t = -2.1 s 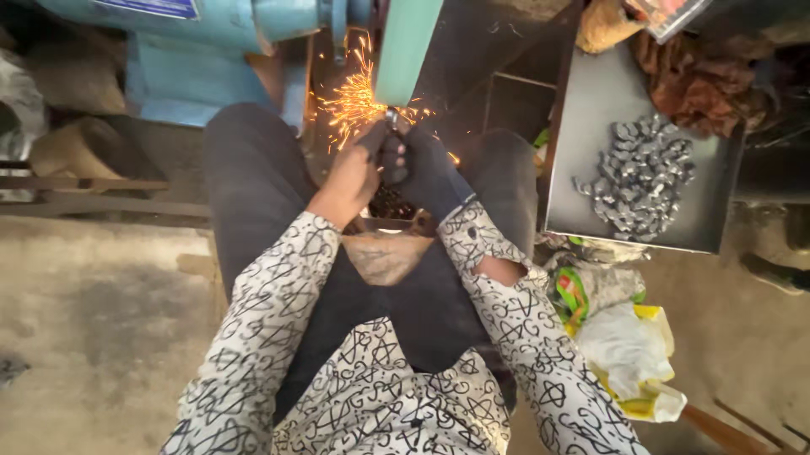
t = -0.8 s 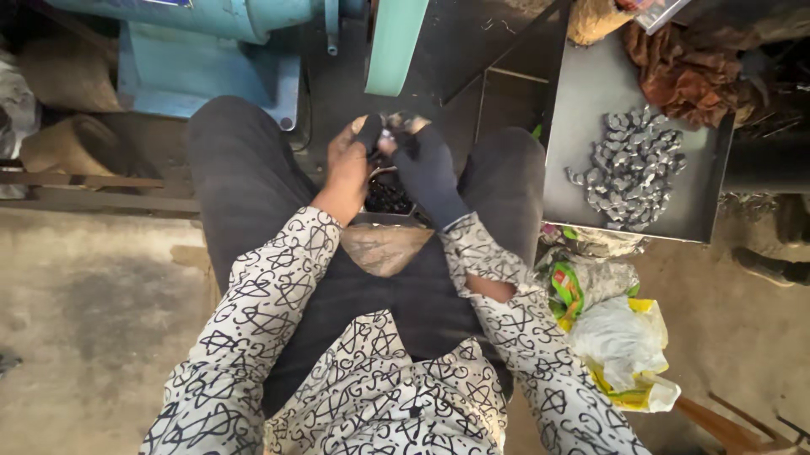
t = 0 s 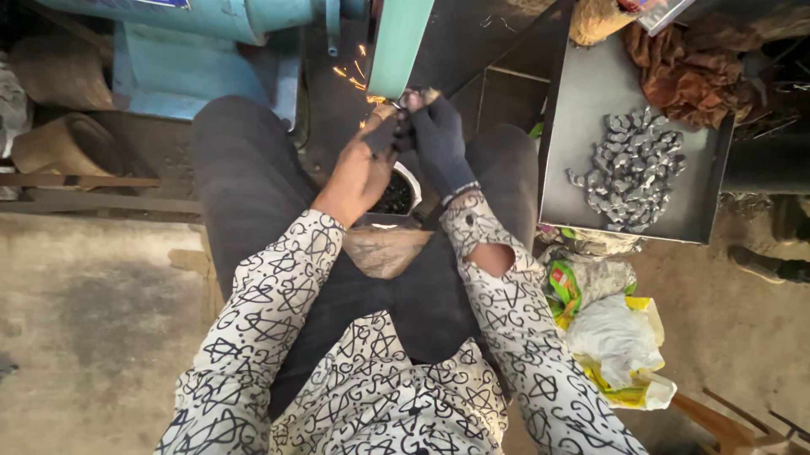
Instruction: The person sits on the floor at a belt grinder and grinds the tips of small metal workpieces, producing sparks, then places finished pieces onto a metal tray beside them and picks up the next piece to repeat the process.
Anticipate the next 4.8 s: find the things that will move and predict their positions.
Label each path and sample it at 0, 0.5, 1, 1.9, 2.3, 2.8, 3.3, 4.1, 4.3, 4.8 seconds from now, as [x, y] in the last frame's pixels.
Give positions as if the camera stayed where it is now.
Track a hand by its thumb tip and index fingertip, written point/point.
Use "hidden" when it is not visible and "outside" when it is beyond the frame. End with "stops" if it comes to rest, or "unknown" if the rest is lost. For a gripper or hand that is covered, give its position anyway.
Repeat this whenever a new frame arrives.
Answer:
small metal workpiece: [396, 104] [385, 122] [380, 115] hidden hidden hidden hidden hidden hidden hidden
small metal workpiece: hidden hidden hidden hidden [372, 138] [387, 107] [380, 146] [398, 122] [392, 138] [396, 102]
left hand: [383, 130]/[392, 111] [383, 141]/[389, 115] [374, 144]/[382, 123] [379, 194]/[392, 160] [363, 134]/[366, 121] [378, 114]/[391, 110] [365, 139]/[376, 119] [382, 147]/[390, 111] [378, 142]/[386, 117] [380, 123]/[389, 109]
right hand: [408, 99]/[399, 104] [395, 139]/[394, 136] [388, 142]/[392, 129] [576, 98]/[582, 98] [380, 148]/[371, 157] [393, 107]/[392, 123] [386, 145]/[384, 144] [404, 133]/[400, 129] [399, 134]/[391, 146] [410, 99]/[407, 105]

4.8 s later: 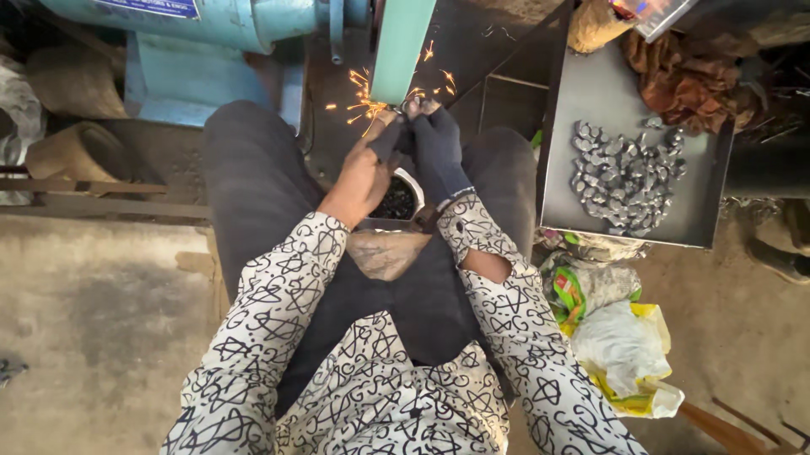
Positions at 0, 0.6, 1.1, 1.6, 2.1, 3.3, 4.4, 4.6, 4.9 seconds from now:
small metal workpiece: hidden hidden hidden [582, 130] [378, 142] [392, 123] [398, 110] [410, 110] [390, 123]
left hand: [383, 129]/[392, 115] [385, 126]/[392, 119] [385, 187]/[398, 138] [387, 204]/[406, 161] [365, 139]/[374, 122] [374, 137]/[382, 119] [378, 138]/[386, 118] [387, 134]/[398, 118] [383, 149]/[390, 120]
right hand: [412, 106]/[409, 111] [396, 134]/[393, 145] [507, 123]/[518, 103] [577, 134]/[584, 120] [384, 142]/[375, 159] [402, 124]/[393, 128] [407, 109]/[405, 115] [419, 111]/[411, 116] [397, 145]/[394, 144]

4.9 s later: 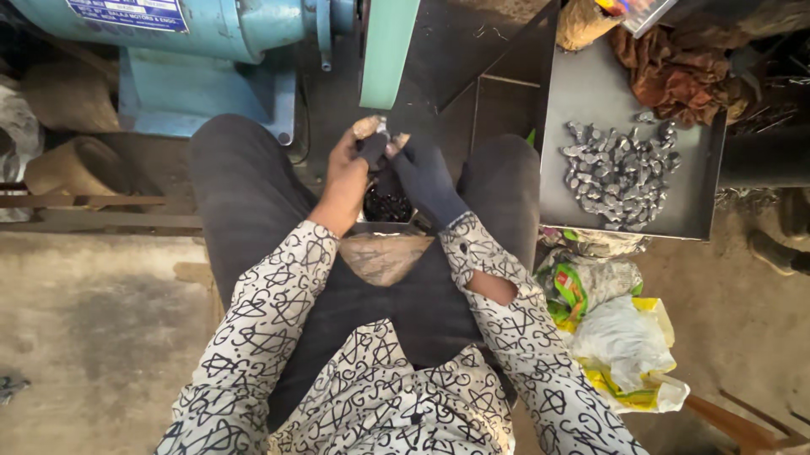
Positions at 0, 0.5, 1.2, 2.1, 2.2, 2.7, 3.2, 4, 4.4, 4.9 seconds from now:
small metal workpiece: hidden hidden hidden [380, 120] [382, 123] [394, 113] [384, 144] [385, 138] [379, 119] hidden
left hand: [376, 153]/[382, 124] [385, 147]/[392, 131] [378, 165]/[387, 146] [372, 131]/[386, 121] [372, 134]/[382, 124] [384, 147]/[389, 121] [373, 137]/[380, 128] [381, 155]/[384, 125] [373, 136]/[383, 125] [371, 197]/[382, 153]
right hand: [390, 149]/[387, 148] [395, 151]/[398, 144] [425, 140]/[428, 122] [388, 125]/[384, 137] [389, 135]/[385, 137] [404, 115]/[398, 129] [394, 144]/[392, 151] [393, 151]/[394, 144] [383, 139]/[383, 146] [587, 106]/[622, 100]

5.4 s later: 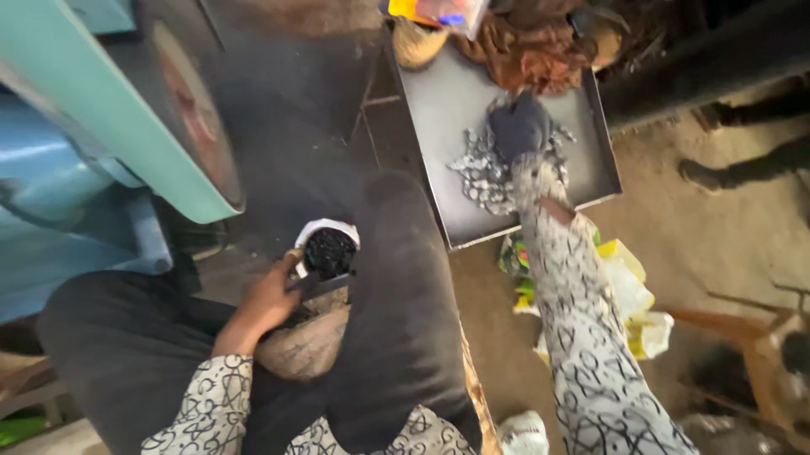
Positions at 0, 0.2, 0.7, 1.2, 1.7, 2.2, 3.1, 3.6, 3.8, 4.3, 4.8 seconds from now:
small metal workpiece: hidden hidden [262, 241] [253, 242] [256, 241] [259, 208] [268, 230] [287, 193] [279, 223] [272, 190] [262, 201]
left hand: [296, 289]/[296, 252] [296, 284]/[298, 248] [262, 242]/[272, 224] [241, 232]/[242, 220] [242, 235]/[254, 231] [250, 220]/[266, 216] [253, 227]/[251, 209] [281, 221]/[281, 196] [270, 226]/[271, 210] stops
right hand: [494, 108]/[517, 101] [484, 125]/[500, 116] [279, 253]/[278, 232] [264, 254]/[256, 268] [269, 246]/[262, 259] [277, 219]/[270, 228] [271, 229]/[270, 233] [292, 195]/[287, 202] [285, 223]/[285, 229] [287, 178]/[281, 186] [277, 222]/[273, 225]

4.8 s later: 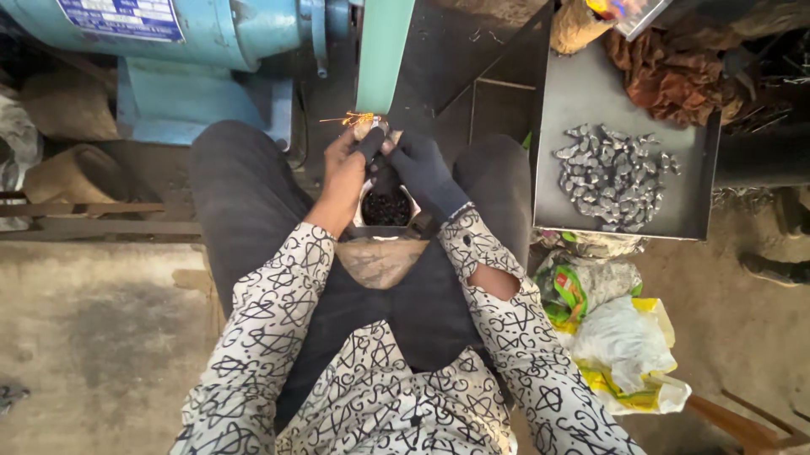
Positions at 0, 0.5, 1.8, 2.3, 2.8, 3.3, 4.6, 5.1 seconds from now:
small metal workpiece: [378, 124] [397, 162] hidden hidden hidden hidden hidden hidden
small metal workpiece: hidden hidden [376, 129] [375, 135] [392, 117] [377, 150] [377, 133] hidden
left hand: [374, 144]/[382, 130] [375, 184]/[384, 150] [362, 137]/[376, 139] [367, 145]/[376, 136] [382, 145]/[394, 124] [367, 141]/[375, 134] [365, 165]/[374, 137] [387, 205]/[406, 171]
right hand: [385, 147]/[378, 149] [434, 147]/[441, 132] [383, 139]/[374, 143] [387, 149]/[387, 146] [405, 114]/[396, 123] [386, 150]/[383, 151] [393, 156]/[396, 145] [546, 135]/[549, 122]

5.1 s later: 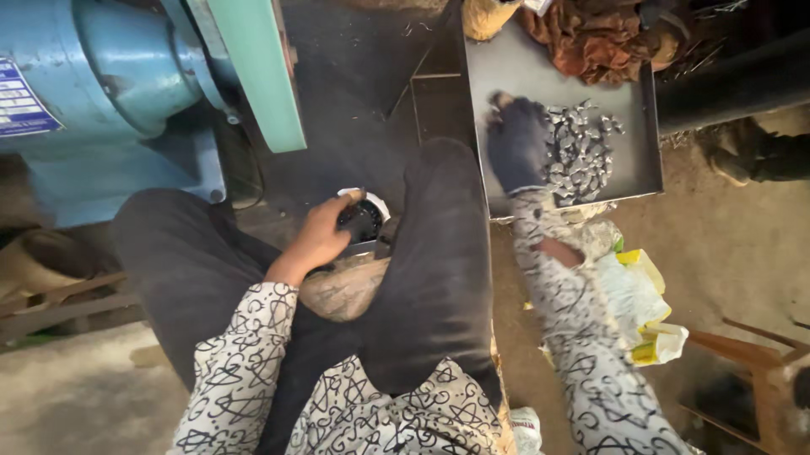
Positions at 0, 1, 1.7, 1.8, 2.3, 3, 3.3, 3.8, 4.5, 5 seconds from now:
small metal workpiece: hidden [312, 151] [322, 149] [329, 137] [321, 177] [321, 162] [315, 150] hidden hidden hidden
small metal workpiece: hidden hidden hidden hidden hidden hidden hidden hidden [306, 183] [309, 151]
left hand: [345, 227]/[356, 189] [302, 163]/[318, 159] [312, 165]/[318, 147] [327, 179]/[330, 153] [309, 173]/[314, 160] [320, 179]/[321, 156] [312, 166]/[317, 155] [364, 251]/[380, 216] [294, 181]/[295, 167] [301, 165]/[315, 156]
right hand: [487, 123]/[487, 109] [325, 151]/[323, 162] [331, 151]/[328, 161] [336, 142]/[331, 146] [325, 185]/[330, 170] [333, 177]/[335, 176] [323, 166]/[321, 179] [517, 100]/[529, 80] [316, 190]/[310, 206] [321, 152]/[318, 165]

